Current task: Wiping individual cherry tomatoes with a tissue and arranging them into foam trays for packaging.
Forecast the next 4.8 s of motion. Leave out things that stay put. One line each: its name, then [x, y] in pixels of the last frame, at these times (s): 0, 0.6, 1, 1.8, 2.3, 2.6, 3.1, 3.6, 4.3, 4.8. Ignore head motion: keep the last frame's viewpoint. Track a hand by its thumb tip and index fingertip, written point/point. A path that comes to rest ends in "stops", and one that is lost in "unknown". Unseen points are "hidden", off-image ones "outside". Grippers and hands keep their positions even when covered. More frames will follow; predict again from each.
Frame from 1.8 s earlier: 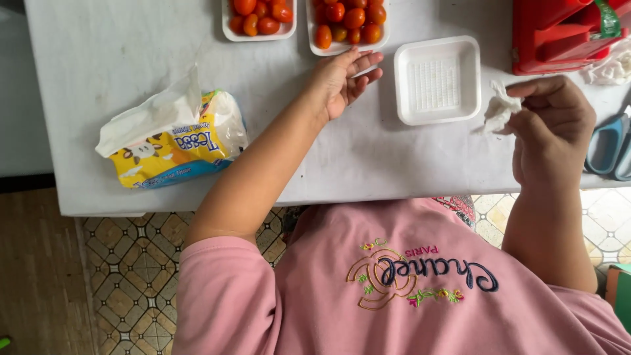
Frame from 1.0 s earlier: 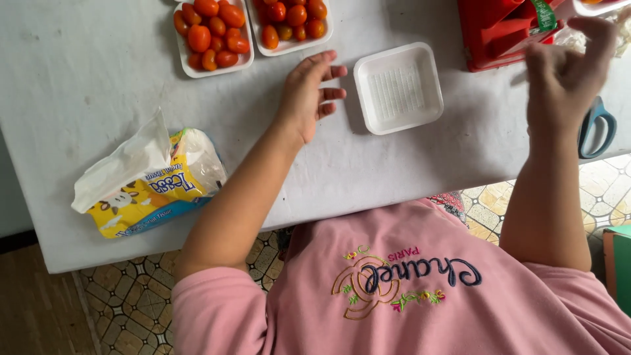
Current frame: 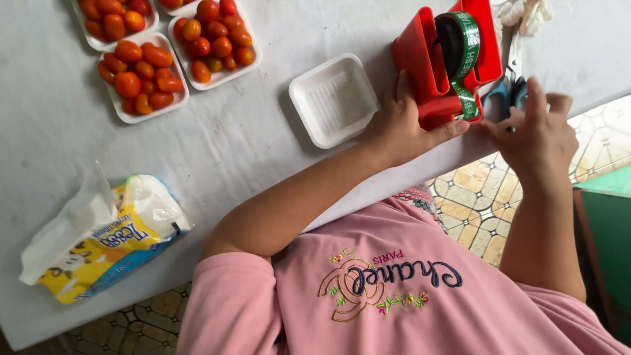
crumpled white tissue: hidden [587, 148] [593, 118] outside [389, 99] [411, 111] [448, 74] [386, 92] [342, 128] [332, 130]
red tape dispenser: [447, 61] [489, 71] [508, 71] [466, 102] stops
white foam tray: [334, 101] [334, 101] [334, 101] [334, 101] [338, 104] [364, 134] [395, 85] [333, 97] stops
foam tray of cherry tomatoes: hidden hidden hidden outside outside [327, 34] [284, 123] [253, 142] stops
left hand: [464, 129]/[403, 69] [522, 121]/[446, 81] [549, 93]/[482, 81] outside [316, 3]/outside [301, 57]/[294, 65] [263, 147]/[262, 146] [231, 163]/[214, 154] [303, 144]/[301, 138] [314, 145]/[292, 119]
right hand: [482, 125]/[532, 80] [569, 148]/[579, 143] [572, 115]/[592, 106] [612, 176]/[617, 173] [377, 111]/[397, 105] [404, 127]/[424, 126] [439, 89]/[459, 98] [387, 88]/[378, 82] [361, 126]/[364, 114] [341, 134]/[352, 131]

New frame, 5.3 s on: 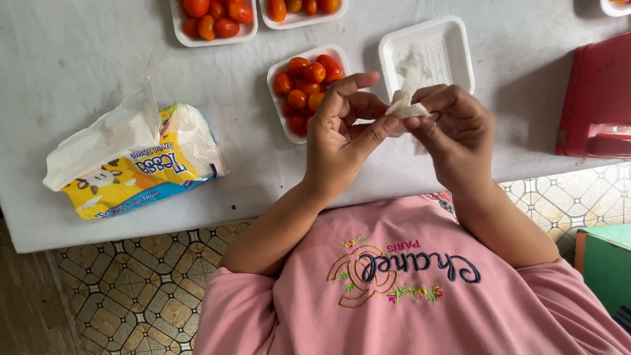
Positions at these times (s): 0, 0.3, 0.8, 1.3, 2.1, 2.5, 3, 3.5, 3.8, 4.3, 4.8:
crumpled white tissue: [407, 94] [406, 103] [399, 117] [410, 134] [481, 82] [499, 60] [380, 25] [382, 42] [375, 46] [408, 14] [393, 33]
red cherry tomato: [314, 72] [314, 72] [314, 72] [314, 72] [315, 72] [334, 48] [358, 59] [368, 54] [373, 52] [381, 47] [372, 53]
left hand: [394, 121]/[376, 81] [370, 111]/[357, 78] [393, 132]/[389, 98] [376, 131]/[374, 102] [321, 83]/[315, 58] [344, 59]/[338, 41] [383, 65]/[365, 40] [374, 62]/[358, 22] [384, 68]/[358, 53] [386, 61]/[379, 28] [388, 62]/[375, 32]
right hand: [409, 118]/[424, 120] [434, 105]/[447, 101] [387, 151]/[378, 119] [436, 128]/[421, 116] [516, 92]/[501, 54] [499, 84]/[512, 63] [402, 40]/[392, 31] [388, 47]/[384, 47] [387, 50]/[374, 49] [407, 26]/[397, 39] [389, 42]/[391, 49]

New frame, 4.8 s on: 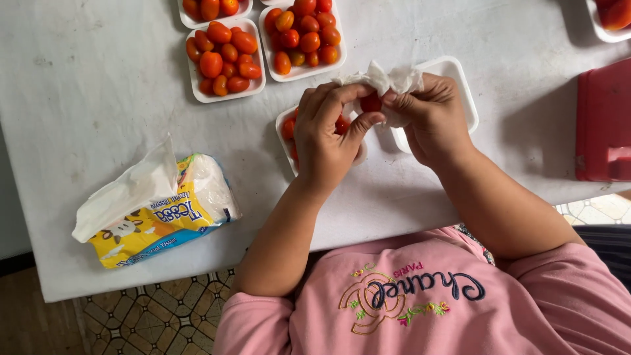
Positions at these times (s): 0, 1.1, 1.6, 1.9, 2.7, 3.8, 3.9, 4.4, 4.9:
crumpled white tissue: [388, 84] [392, 79] [392, 82] [455, 66] [440, 59] [378, 88] [378, 82] [378, 95] [383, 94]
red cherry tomato: [371, 102] [389, 101] [383, 100] [368, 99] [401, 102] hidden hidden hidden hidden
orange cherry tomato: hidden hidden hidden hidden [327, 145] [379, 111] [382, 106] hidden hidden
left hand: [384, 111]/[370, 87] [377, 111]/[376, 95] [376, 113]/[372, 93] [363, 111]/[360, 92] [334, 158]/[327, 134] [383, 115]/[380, 88] [390, 111]/[382, 90] [356, 109]/[364, 92] [378, 113]/[366, 85]
right hand: [385, 91]/[388, 97] [393, 86]/[392, 80] [400, 100]/[399, 65] [460, 84]/[441, 60] [434, 85]/[432, 64] [402, 93]/[372, 87] [401, 80]/[376, 93] [380, 93]/[371, 94] [381, 101]/[383, 84]

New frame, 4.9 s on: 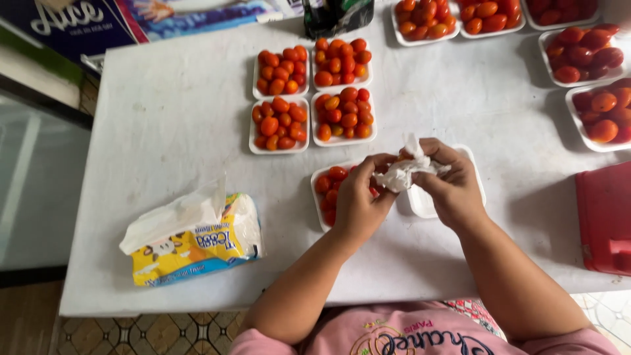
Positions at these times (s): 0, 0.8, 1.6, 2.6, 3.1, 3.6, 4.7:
crumpled white tissue: [408, 169] [415, 168] [407, 161] [419, 158] [402, 156] [423, 160] [440, 148]
orange cherry tomato: hidden hidden [389, 170] [395, 176] [403, 178] [396, 171] [447, 170]
left hand: [402, 182]/[395, 160] [419, 190]/[410, 166] [404, 175]/[396, 159] [412, 184]/[403, 164] [402, 182]/[404, 160] [403, 184]/[399, 159] [343, 200]/[334, 188]
right hand: [406, 174]/[409, 161] [415, 151]/[413, 155] [395, 171]/[388, 163] [406, 169]/[409, 168] [415, 158]/[399, 147] [420, 155]/[415, 151] [444, 158]/[446, 137]

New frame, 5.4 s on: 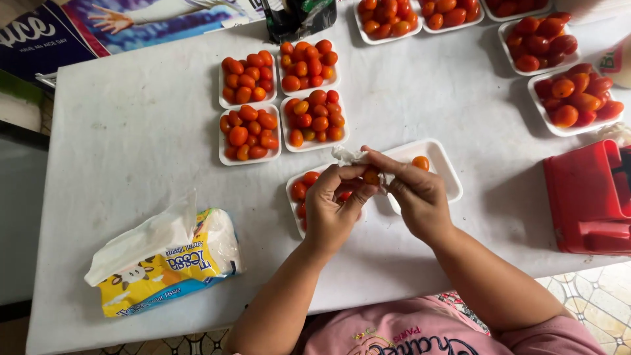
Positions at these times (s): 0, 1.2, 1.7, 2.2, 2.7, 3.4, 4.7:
crumpled white tissue: [359, 162] [367, 172] [386, 171] [382, 173] [382, 176] [380, 176] [455, 177]
orange-red cherry tomato: [371, 177] hidden [375, 176] [375, 173] [377, 172] [366, 170] [435, 178]
left hand: [378, 184]/[370, 170] [357, 175]/[356, 158] [384, 188]/[371, 165] [370, 179]/[372, 161] [372, 181]/[362, 160] [367, 178]/[359, 178] [326, 174]/[319, 165]
right hand: [380, 176]/[367, 150] [381, 166]/[374, 156] [383, 158]/[383, 154] [385, 163]/[380, 163] [386, 165]/[389, 162] [376, 175]/[385, 172] [434, 181]/[430, 167]

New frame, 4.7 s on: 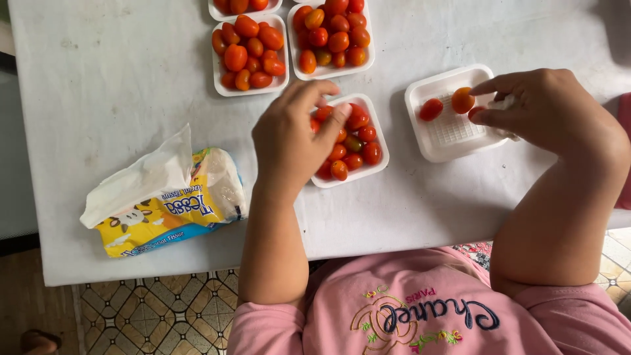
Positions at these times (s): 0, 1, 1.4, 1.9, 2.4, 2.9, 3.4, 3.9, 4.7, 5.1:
crumpled white tissue: [503, 114] [393, 95] [417, 87] [387, 100] [415, 85] [412, 85] [412, 92] [427, 75] [408, 103] [412, 106]
large red cherry tomato: [324, 114] [387, 113] [415, 112] [411, 108] [407, 105] [392, 103] [401, 108] [397, 106] [386, 104] [402, 118]
left hand: [344, 107]/[336, 95] [379, 104]/[383, 89] [409, 128]/[406, 93] [396, 118]/[395, 93] [407, 125]/[393, 100] [385, 114]/[374, 83] [404, 132]/[371, 88] [400, 124]/[364, 78] [397, 128]/[383, 91] [416, 136]/[386, 75]
right hand: [476, 119]/[471, 100] [416, 109]/[407, 88] [427, 91]/[407, 73] [403, 113]/[383, 101] [429, 94]/[417, 72] [421, 91]/[419, 68] [425, 103]/[408, 87] [441, 83]/[425, 85] [414, 110]/[406, 98] [425, 109]/[412, 97]

